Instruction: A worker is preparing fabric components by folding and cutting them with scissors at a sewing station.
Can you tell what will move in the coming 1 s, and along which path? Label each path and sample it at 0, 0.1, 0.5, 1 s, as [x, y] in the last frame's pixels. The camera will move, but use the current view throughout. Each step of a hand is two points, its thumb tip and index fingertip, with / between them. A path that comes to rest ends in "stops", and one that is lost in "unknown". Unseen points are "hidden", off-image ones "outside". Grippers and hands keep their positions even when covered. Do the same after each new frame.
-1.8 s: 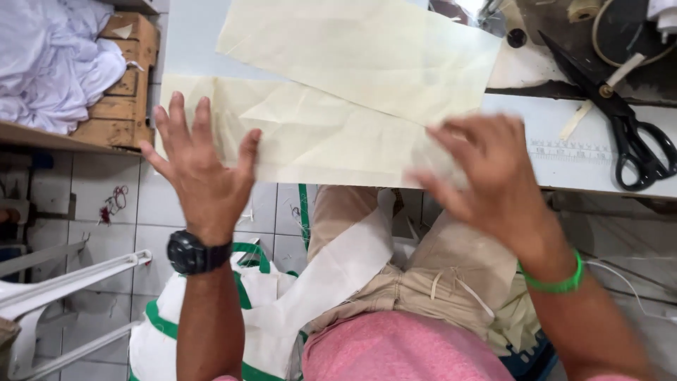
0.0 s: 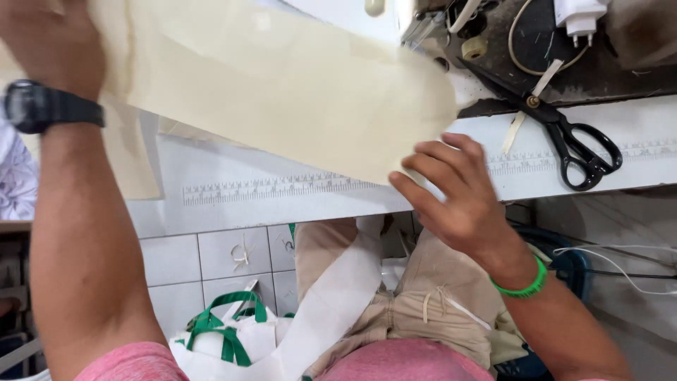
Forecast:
long cream fabric strip with seam: [259, 90] [265, 88] [267, 134] [269, 140]
right hand: [406, 175]/[399, 172] [398, 158]/[389, 160] [411, 180]/[401, 181] [413, 184]/[397, 181]

